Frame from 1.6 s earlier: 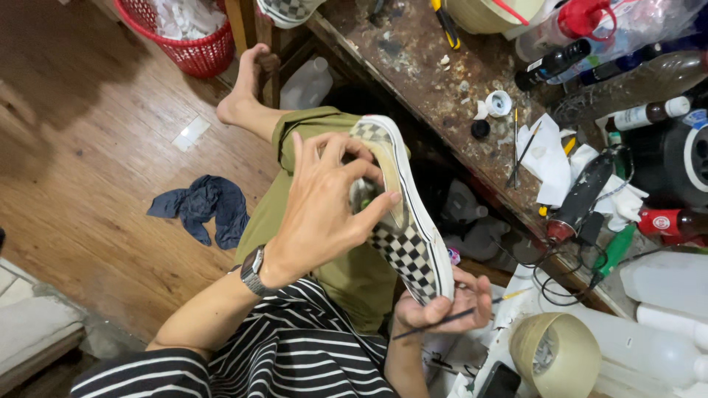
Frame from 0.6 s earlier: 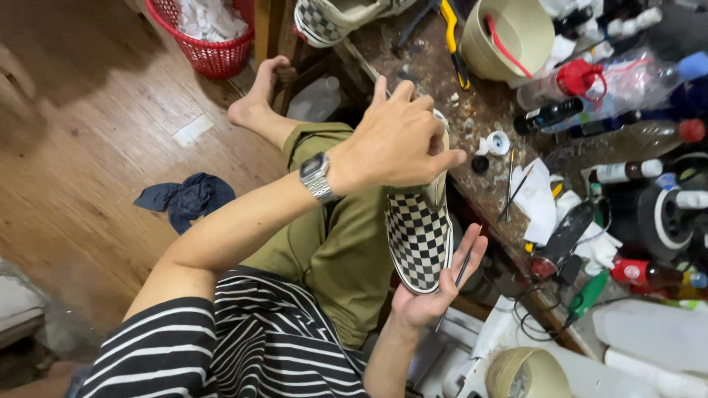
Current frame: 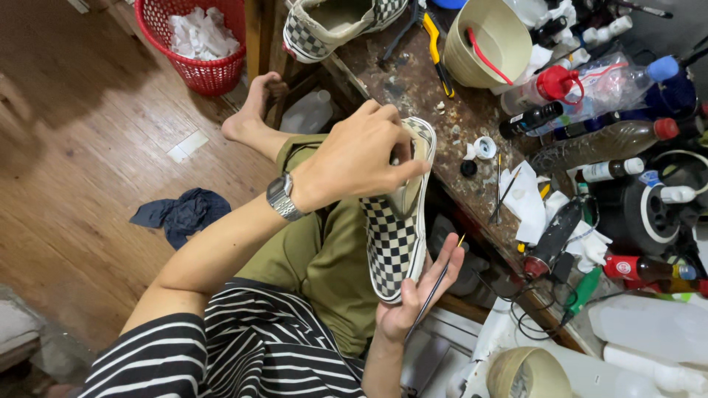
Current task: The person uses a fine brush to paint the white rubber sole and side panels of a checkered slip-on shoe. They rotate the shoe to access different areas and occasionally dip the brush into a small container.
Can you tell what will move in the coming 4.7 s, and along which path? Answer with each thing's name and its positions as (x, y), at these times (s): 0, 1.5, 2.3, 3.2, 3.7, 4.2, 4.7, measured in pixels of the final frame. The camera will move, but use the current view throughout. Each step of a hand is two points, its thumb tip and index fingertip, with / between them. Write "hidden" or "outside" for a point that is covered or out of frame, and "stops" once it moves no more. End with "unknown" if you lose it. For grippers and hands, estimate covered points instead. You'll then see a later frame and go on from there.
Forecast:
checkered slip-on shoe: (400, 210) (406, 214) (405, 214) (396, 161) (411, 167) (430, 189) (414, 198)
long dark fine paintbrush: (435, 289) (432, 283) (438, 276) (527, 206) (509, 195) (473, 161) (465, 161)
left hand: (430, 167)/(400, 170) (419, 191)/(383, 191) (417, 199)/(392, 188) (411, 167)/(396, 158) (440, 165)/(415, 160) (431, 187)/(414, 179) (417, 193)/(403, 184)
right hand: (407, 283)/(458, 248) (383, 294)/(452, 245) (388, 297)/(454, 240) (518, 191)/(513, 179) (507, 185)/(509, 165) (478, 151)/(481, 117) (463, 159)/(474, 124)

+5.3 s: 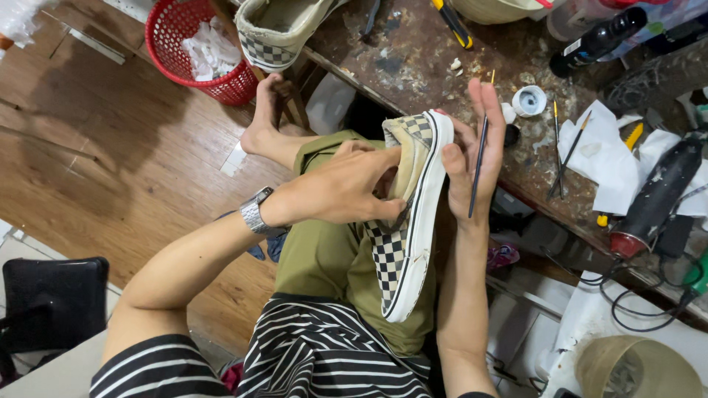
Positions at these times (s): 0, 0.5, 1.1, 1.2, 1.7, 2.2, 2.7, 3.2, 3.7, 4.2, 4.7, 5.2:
checkered slip-on shoe: (412, 212) (407, 215) (398, 224) (399, 224) (393, 208) (395, 196) (397, 200) (399, 205) (395, 214) stops
long dark fine paintbrush: (481, 148) (482, 147) (533, 158) (548, 163) (576, 189) (466, 292) (458, 294) (469, 293) (493, 286) (573, 160) (583, 144) (579, 139)
left hand: (398, 207)/(390, 187) (396, 200)/(449, 151) (391, 217)/(441, 160) (391, 215)/(443, 162) (397, 183)/(433, 108) (391, 171)/(401, 98) (400, 195)/(393, 156) (390, 210)/(390, 165) (390, 220)/(394, 174) (388, 224)/(399, 175) stops
right hand: (446, 146)/(493, 86) (453, 145)/(489, 90) (536, 170)/(547, 124) (554, 169)/(572, 130) (559, 161)/(570, 140) (401, 308)/(464, 261) (426, 308)/(455, 272) (438, 330)/(472, 271) (490, 342)/(491, 266) (549, 140)/(534, 133) (544, 137)/(525, 140) (535, 134)/(521, 138)

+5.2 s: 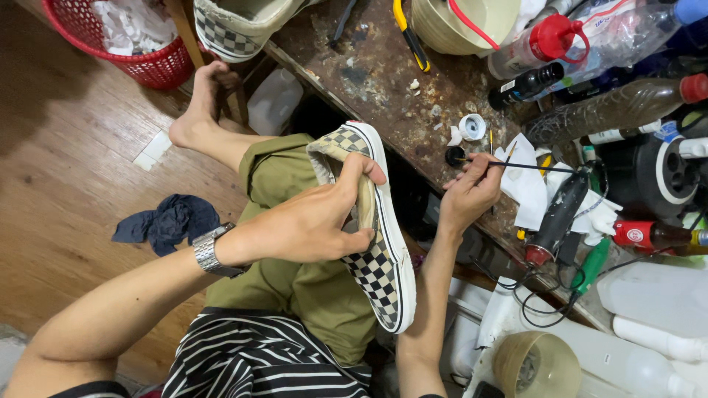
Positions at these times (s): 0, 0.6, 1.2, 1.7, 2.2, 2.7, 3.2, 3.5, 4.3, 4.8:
checkered slip-on shoe: (374, 227) (369, 221) (361, 218) stops
long dark fine paintbrush: (520, 166) (493, 275) (491, 281) (490, 291) (486, 291) stops
left hand: (365, 237)/(378, 191) (371, 236)/(379, 189) (358, 237)/(376, 195) (352, 239)/(375, 199) stops
right hand: (486, 158)/(472, 160) (452, 259)/(438, 248) (433, 260)/(424, 264) (425, 267)/(419, 266) (422, 264)/(414, 265) stops

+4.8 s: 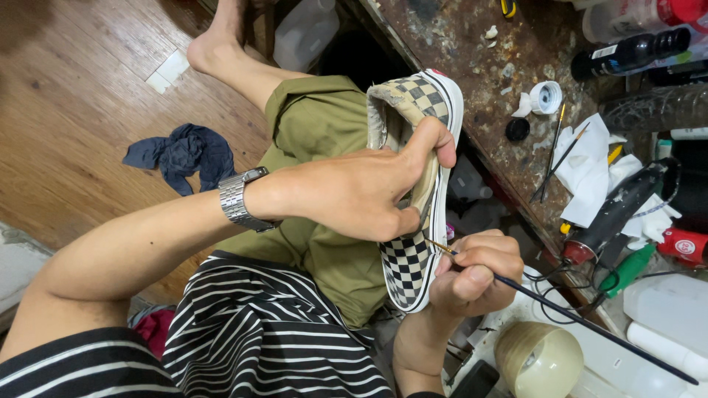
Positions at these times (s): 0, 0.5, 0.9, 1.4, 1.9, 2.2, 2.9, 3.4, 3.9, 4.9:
long dark fine paintbrush: (559, 307) (559, 307) (560, 309) (560, 308) (560, 308) (560, 308) (572, 315) (607, 172) (602, 157) (553, 323)
left hand: (405, 217)/(441, 170) (403, 216)/(441, 170) (404, 218)/(442, 170) (404, 216)/(440, 169) (404, 216)/(439, 169) (403, 215)/(441, 171) (404, 218)/(440, 172) (412, 221)/(445, 177) (412, 219)/(446, 176) (407, 228)/(448, 186)
right hand: (486, 264)/(467, 260) (484, 262)/(468, 259) (487, 268)/(469, 261) (485, 266)/(467, 260) (487, 265)/(468, 261) (487, 268)/(469, 261) (508, 279)/(480, 267) (577, 152)/(553, 148) (569, 142)/(548, 140) (499, 277)/(476, 272)

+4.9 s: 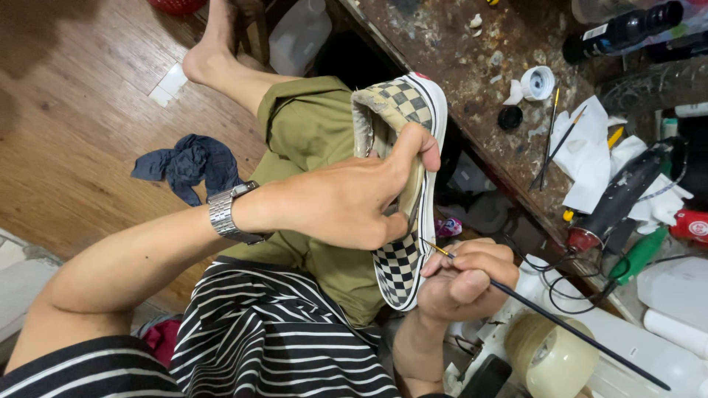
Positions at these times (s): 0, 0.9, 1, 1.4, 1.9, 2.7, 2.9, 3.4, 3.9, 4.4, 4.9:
long dark fine paintbrush: (542, 311) (534, 317) (528, 314) stops
right hand: (485, 267)/(465, 264) (476, 268)/(455, 265) (473, 267)/(453, 264) (471, 268)/(451, 264) (470, 268)/(450, 264) (469, 263)/(450, 263) (469, 268)/(450, 262) (475, 266)/(453, 260) (469, 264)/(450, 262) (468, 264)/(448, 263) (475, 266)/(452, 257)

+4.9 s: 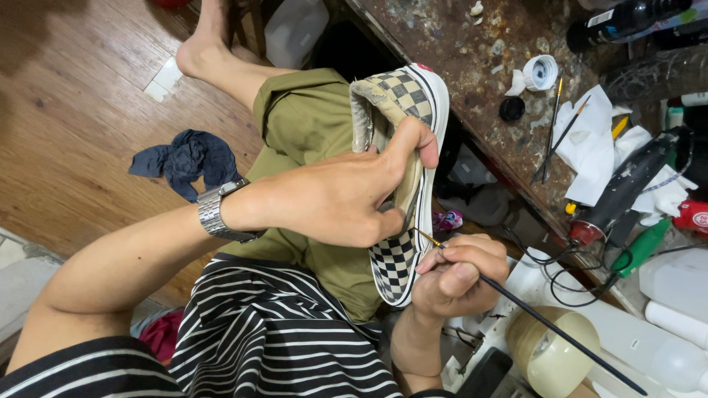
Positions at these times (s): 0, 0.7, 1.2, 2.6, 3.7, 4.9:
checkered slip-on shoe: (404, 187) (405, 186) (405, 186) (416, 196) (426, 202) (415, 202)
long dark fine paintbrush: (528, 311) (530, 312) (529, 308) (622, 175) (554, 252) (538, 302)
left hand: (384, 215)/(424, 172) (383, 215)/(425, 173) (385, 216)/(425, 173) (400, 210)/(427, 165) (418, 221)/(434, 176) (401, 227)/(424, 182)
right hand: (476, 262)/(453, 254) (475, 270)/(454, 261) (474, 264)/(452, 259) (584, 151)/(559, 144) (555, 242)/(526, 248) (478, 267)/(448, 264)

